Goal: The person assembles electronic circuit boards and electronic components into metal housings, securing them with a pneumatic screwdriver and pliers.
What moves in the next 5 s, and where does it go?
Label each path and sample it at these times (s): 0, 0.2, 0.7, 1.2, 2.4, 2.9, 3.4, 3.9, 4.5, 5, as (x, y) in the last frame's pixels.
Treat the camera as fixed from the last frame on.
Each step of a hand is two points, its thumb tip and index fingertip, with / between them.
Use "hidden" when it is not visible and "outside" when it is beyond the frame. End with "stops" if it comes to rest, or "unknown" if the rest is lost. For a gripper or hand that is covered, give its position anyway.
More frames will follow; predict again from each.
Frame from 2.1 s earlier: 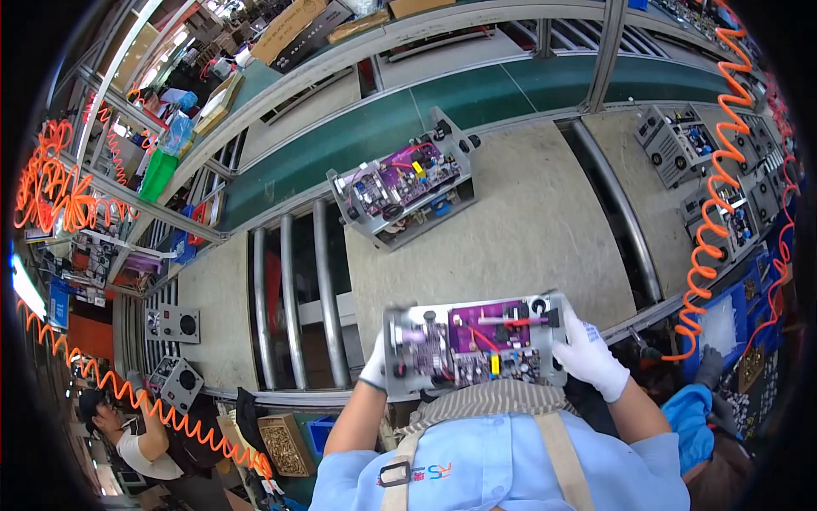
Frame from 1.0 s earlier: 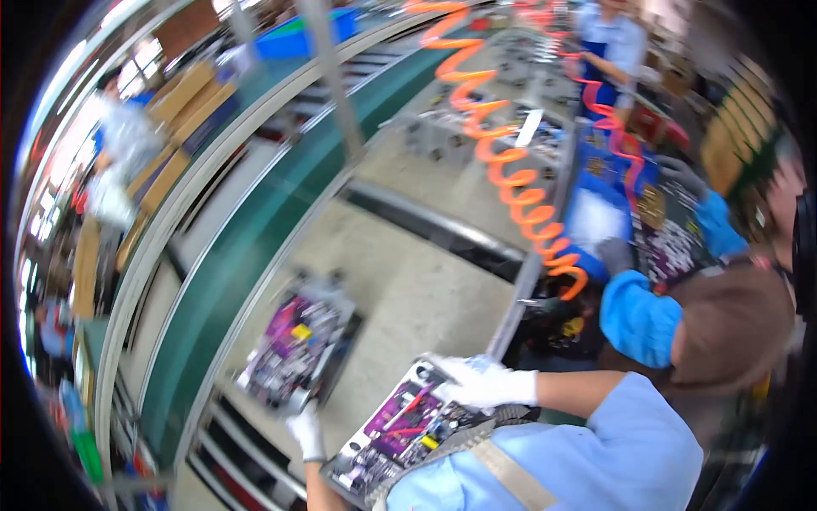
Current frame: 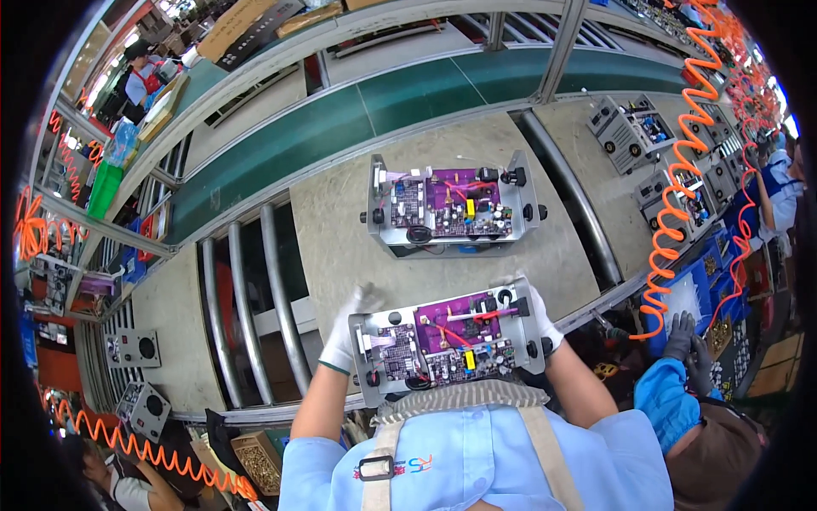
open metal housing with purple circuit board: (449, 207) (449, 207) (434, 206) (438, 197) (456, 203) (461, 205) (464, 206) (455, 206) (450, 217) (462, 226)
left hand: (358, 286)/(372, 285) (368, 277)/(365, 267) (404, 226)/(419, 205) (412, 231)/(411, 219) (420, 236)/(414, 239) (445, 300)/(431, 299) (451, 310)/(438, 304) (398, 276)/(383, 248) (374, 214)/(365, 176) (392, 213)/(393, 182)
right hand: (519, 274)/(501, 284) (519, 281)/(504, 289) (491, 229)/(487, 226) (467, 231)/(463, 215) (431, 246)/(428, 235) (437, 205)/(452, 216) (429, 210)/(444, 214) (442, 193)/(448, 169) (525, 211)/(540, 190) (426, 175)/(425, 173)

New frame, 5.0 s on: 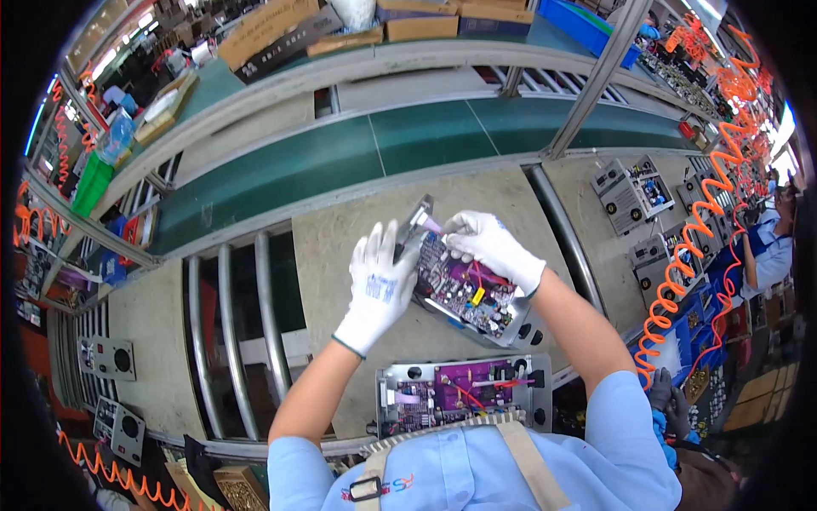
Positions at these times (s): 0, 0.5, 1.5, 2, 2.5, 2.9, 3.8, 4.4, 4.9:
left hand: (406, 270)/(411, 240) (411, 278)/(411, 255) (423, 287)/(420, 268) (423, 284)/(420, 263) (423, 284)/(420, 262) (414, 287)/(413, 270) (416, 252)/(418, 221) (425, 283)/(413, 260) (443, 273)/(423, 263)
right hand: (446, 236)/(443, 232) (427, 241)/(422, 238) (421, 246)/(415, 241) (422, 246)/(415, 243) (423, 245)/(419, 242) (437, 230)/(429, 224) (427, 234)/(423, 232) (426, 239)/(424, 235) (422, 234)/(426, 226)

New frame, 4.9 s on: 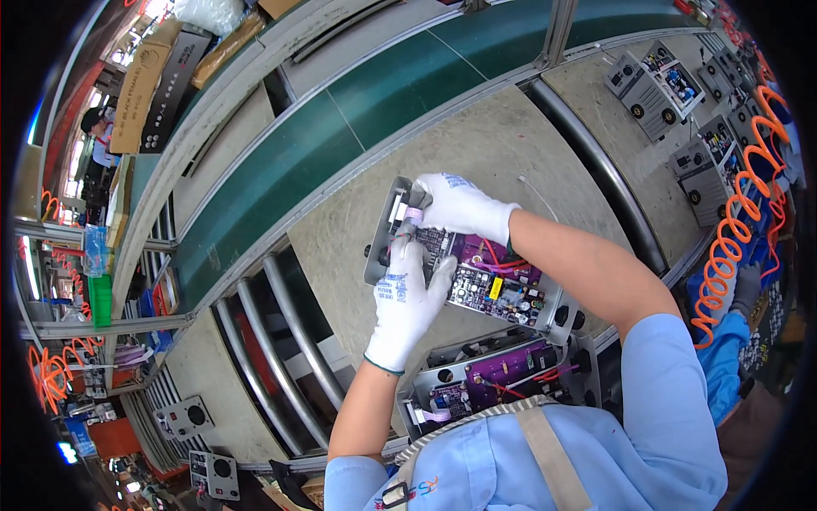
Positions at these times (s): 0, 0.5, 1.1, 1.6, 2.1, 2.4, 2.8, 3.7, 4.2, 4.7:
open metal housing with purple circuit board: (477, 268) (475, 258) (482, 258) (492, 265) (498, 278) (481, 270) (488, 271) (487, 272) stops
left hand: (450, 263)/(423, 256) (451, 252)/(420, 243) (401, 270)/(368, 244) (398, 312)/(370, 284) (456, 257)/(455, 233) (413, 241)/(414, 234) (446, 258)/(449, 257) (474, 279)/(477, 271) (447, 329)/(446, 309) (456, 332)/(454, 315)
right hand: (416, 218)/(419, 203) (421, 212)/(426, 193) (558, 268)/(584, 225) (534, 182)/(531, 192) (515, 243)/(506, 224) (496, 271)/(491, 255) (512, 243)/(506, 198) (484, 271)/(483, 263) (505, 272)/(507, 260) (503, 275)/(505, 260)

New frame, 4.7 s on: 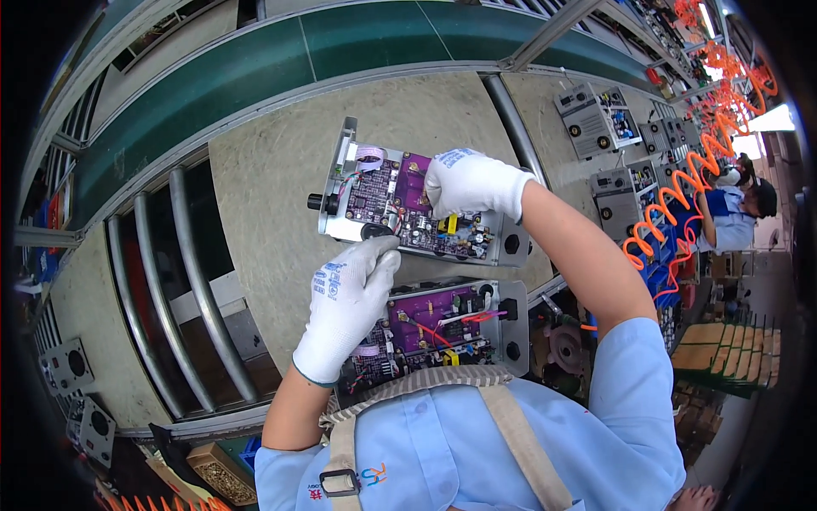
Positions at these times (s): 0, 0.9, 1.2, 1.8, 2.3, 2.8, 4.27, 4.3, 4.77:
open metal housing with purple circuit board: (424, 204) (395, 200) (402, 207) (401, 213) (397, 216) (398, 210) (392, 206) stops
left hand: (393, 259)/(389, 245) (490, 191)/(483, 186) (492, 194)/(490, 188) (486, 196)/(475, 191) (477, 199)/(475, 194) (485, 197)/(480, 191) (480, 199)/(487, 190) (479, 198)/(486, 190) (481, 189)/(476, 181)
right hand: (440, 218)/(442, 206) (505, 237)/(501, 230) (514, 195)/(515, 189) (503, 233)/(520, 188) (505, 235)/(515, 186) (503, 228)/(520, 187) (502, 225)/(517, 183) (502, 226)/(517, 183) (496, 220)/(509, 188)

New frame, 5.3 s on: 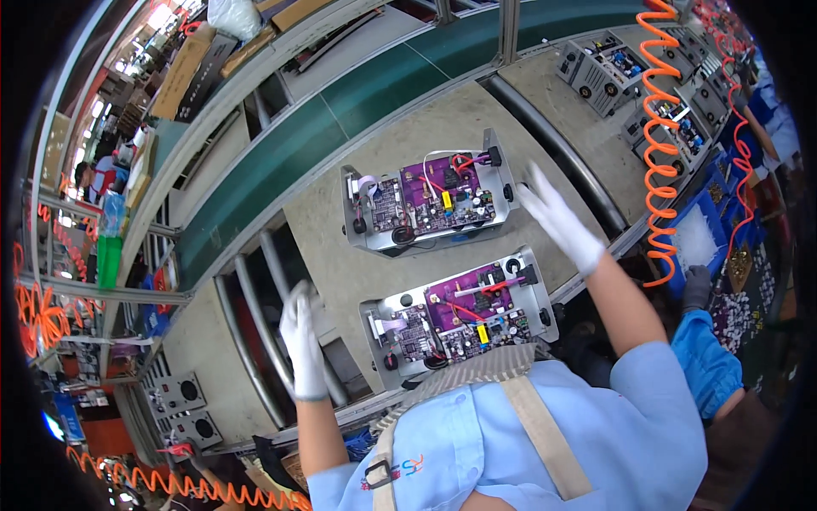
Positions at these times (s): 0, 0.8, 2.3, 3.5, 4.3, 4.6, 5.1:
bunch of purple wires with white connectors: hidden hidden (713, 312) (735, 298) (761, 281) (763, 296) (742, 316)
left hand: (306, 295)/(311, 284) (322, 334)/(310, 317) (684, 322)/(687, 309) (742, 290)/(739, 294) (766, 284)/(760, 284) (769, 295)/(763, 296) (745, 325)/(741, 327)
right hand: (520, 192)/(531, 167) (600, 297)/(591, 281) (711, 315)/(713, 315) (727, 300)/(726, 300) (741, 325)/(742, 321) (734, 316)/(732, 313) (737, 323)/(730, 323)

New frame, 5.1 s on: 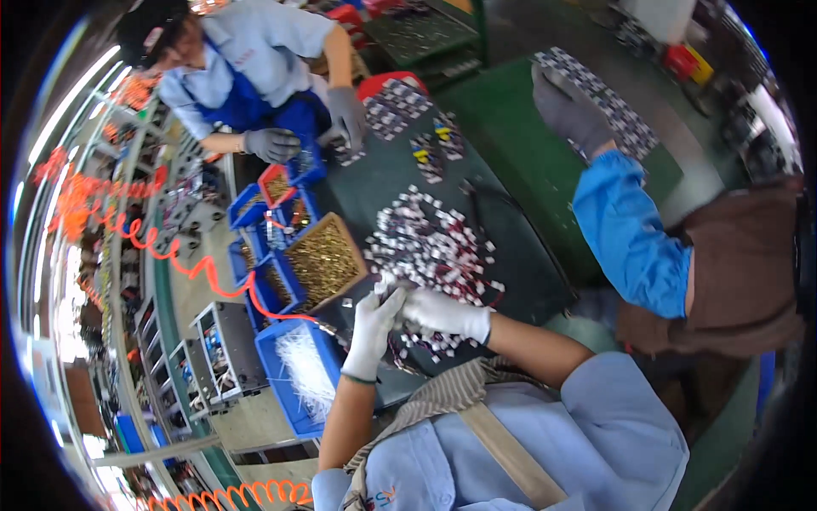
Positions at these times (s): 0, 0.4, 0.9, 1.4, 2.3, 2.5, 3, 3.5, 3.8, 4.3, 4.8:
bunch of purple wires with white connectors: (387, 294) (372, 337) (367, 264) (417, 342) (377, 499) outside outside outside outside outside outside
red and black wires with white connectors: hidden (475, 270) (481, 283) (488, 276) (368, 478) outside outside outside hidden hidden hidden
left hand: (398, 290)/(404, 293) (373, 330)/(390, 327) (374, 265)/(387, 263) (421, 334)/(431, 331) (375, 496)/(376, 490) outside outside outside outside outside outside
right hand: (398, 303)/(400, 315) (479, 277)/(482, 270) (483, 285)/(488, 277) (496, 280)/(495, 271) (367, 468)/(357, 465) outside outside outside outside outside outside

